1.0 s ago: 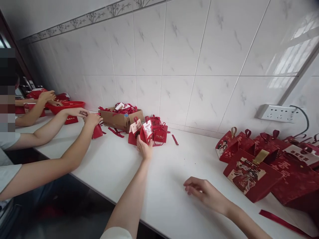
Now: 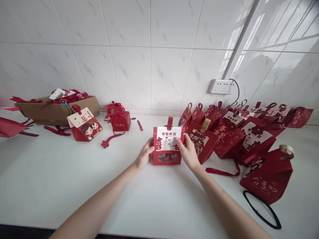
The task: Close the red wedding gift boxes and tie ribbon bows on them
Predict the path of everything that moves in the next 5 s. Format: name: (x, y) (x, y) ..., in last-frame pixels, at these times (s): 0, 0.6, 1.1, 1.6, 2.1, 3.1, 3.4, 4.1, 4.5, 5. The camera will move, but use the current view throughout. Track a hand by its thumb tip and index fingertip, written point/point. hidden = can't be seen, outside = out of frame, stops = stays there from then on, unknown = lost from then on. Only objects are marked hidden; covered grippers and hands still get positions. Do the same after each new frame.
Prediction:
red window gift box with white wedding-couple card: (167, 146) (165, 150) (166, 151) (169, 161) (179, 173) (165, 147) (163, 147) (162, 148) (162, 149) (162, 151)
left hand: (158, 147)/(160, 139) (159, 145)/(158, 145) (159, 145)/(159, 146) (152, 147)/(161, 152) (174, 174)/(178, 155) (162, 156)/(164, 153) (163, 158)/(166, 157) (162, 157)/(166, 159) (168, 162)/(168, 161) (169, 166)/(167, 163)
right hand: (175, 138)/(175, 138) (180, 140)/(179, 137) (185, 141)/(180, 139) (184, 139)/(181, 140) (173, 146)/(172, 146) (179, 153)/(171, 155) (177, 155)/(168, 156) (178, 156)/(171, 159) (175, 164)/(171, 166) (173, 164)/(176, 170)

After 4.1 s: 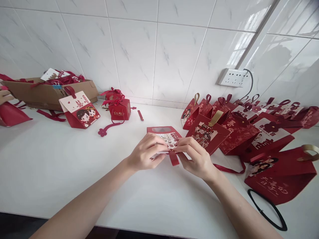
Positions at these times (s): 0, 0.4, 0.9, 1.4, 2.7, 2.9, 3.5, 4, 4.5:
red window gift box with white wedding-couple card: (165, 139) (165, 141) (165, 143) (164, 143) (177, 159) (178, 155) (177, 148) stops
left hand: (164, 150)/(169, 151) (169, 155)/(170, 154) (171, 159)/(169, 157) (172, 159)/(170, 156) (170, 155)/(171, 144) (168, 169)/(174, 148) (168, 143)/(173, 140) (169, 149)/(170, 143) (169, 151)/(170, 142)
right hand: (181, 150)/(174, 152) (178, 158)/(175, 160) (176, 158)/(179, 164) (175, 159)/(178, 163) (187, 139)/(185, 141) (184, 139)/(182, 136) (184, 138)/(181, 132) stops

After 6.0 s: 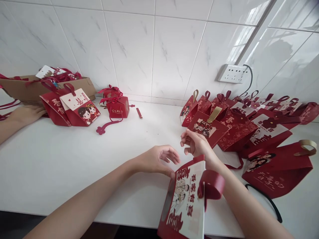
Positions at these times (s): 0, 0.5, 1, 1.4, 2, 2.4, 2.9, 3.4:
red window gift box with white wedding-couple card: (185, 199) (190, 199) (183, 141) (174, 132) (171, 145) (172, 144) (171, 147) (175, 151)
left hand: (177, 179)/(180, 161) (175, 186)/(180, 171) (168, 142)/(156, 143) (159, 132)/(158, 136) (163, 138)/(163, 135) (165, 141)/(164, 136) (149, 126)/(159, 132) (163, 136)/(165, 140)
right hand: (185, 128)/(183, 138) (184, 129)/(183, 138) (198, 122)/(182, 129) (184, 131)/(181, 125) (182, 136)/(175, 133) (183, 138)/(177, 134) (182, 141)/(177, 133) (196, 129)/(189, 129)

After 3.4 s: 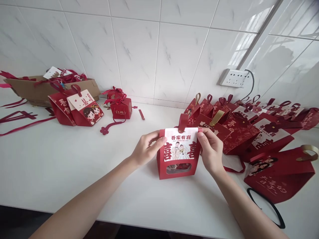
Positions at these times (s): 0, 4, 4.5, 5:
small red gift box with gold emblem and satin ribbon: (121, 108) (121, 108) (127, 110) (129, 109)
left hand: (166, 137)/(169, 141) (132, 117)/(131, 115) (120, 114)/(116, 111) (135, 109)/(114, 99)

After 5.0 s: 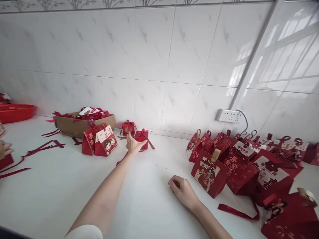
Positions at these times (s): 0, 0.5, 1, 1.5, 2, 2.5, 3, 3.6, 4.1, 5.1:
small red gift box with gold emblem and satin ribbon: (141, 140) (147, 137) (181, 176) (182, 172) (180, 173) (180, 173) (177, 175) (177, 175) (177, 175) (172, 168)
left hand: (147, 141)/(131, 132) (151, 140)/(138, 131) (170, 187)/(175, 159) (172, 174)/(171, 168) (171, 173)/(168, 179) (174, 184)/(173, 186) (179, 176)/(166, 153) (177, 177)/(167, 157) (178, 177)/(167, 157) unknown
right hand: (171, 182)/(171, 188) (174, 176)/(173, 181) (192, 165)/(186, 163) (189, 165)/(191, 162) (188, 166)/(190, 163) (188, 166)/(188, 162) (185, 169)/(184, 162) (184, 168)/(183, 162) (184, 169)/(183, 162) (181, 182)/(188, 190)

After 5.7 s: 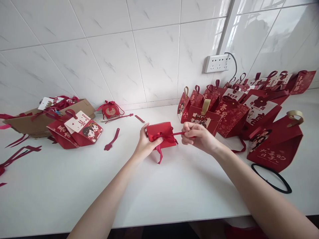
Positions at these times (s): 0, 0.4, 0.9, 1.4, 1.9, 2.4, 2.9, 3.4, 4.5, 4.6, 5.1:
small red gift box with gold emblem and satin ribbon: (161, 135) (161, 135) (165, 138) (164, 138) (167, 138) (170, 141) (172, 150) (173, 150) (172, 152) (172, 153) (168, 154)
left hand: (162, 137)/(149, 124) (161, 137)/(149, 123) (160, 137)/(152, 122) (164, 138)/(152, 122) (162, 135)/(157, 124) (151, 132)/(154, 137) (171, 145)/(167, 132) (165, 137)/(163, 142) (148, 142)/(139, 153) (141, 140)/(131, 151) (138, 94)/(149, 103)
right hand: (185, 135)/(190, 132) (217, 116)/(225, 119) (177, 132)/(182, 135) (172, 144)/(180, 140) (174, 140)/(179, 139) (178, 133)/(180, 138) (175, 141)/(174, 140) (178, 133)/(186, 142) (192, 124)/(198, 134) (200, 120)/(207, 133) (164, 116)/(157, 113)

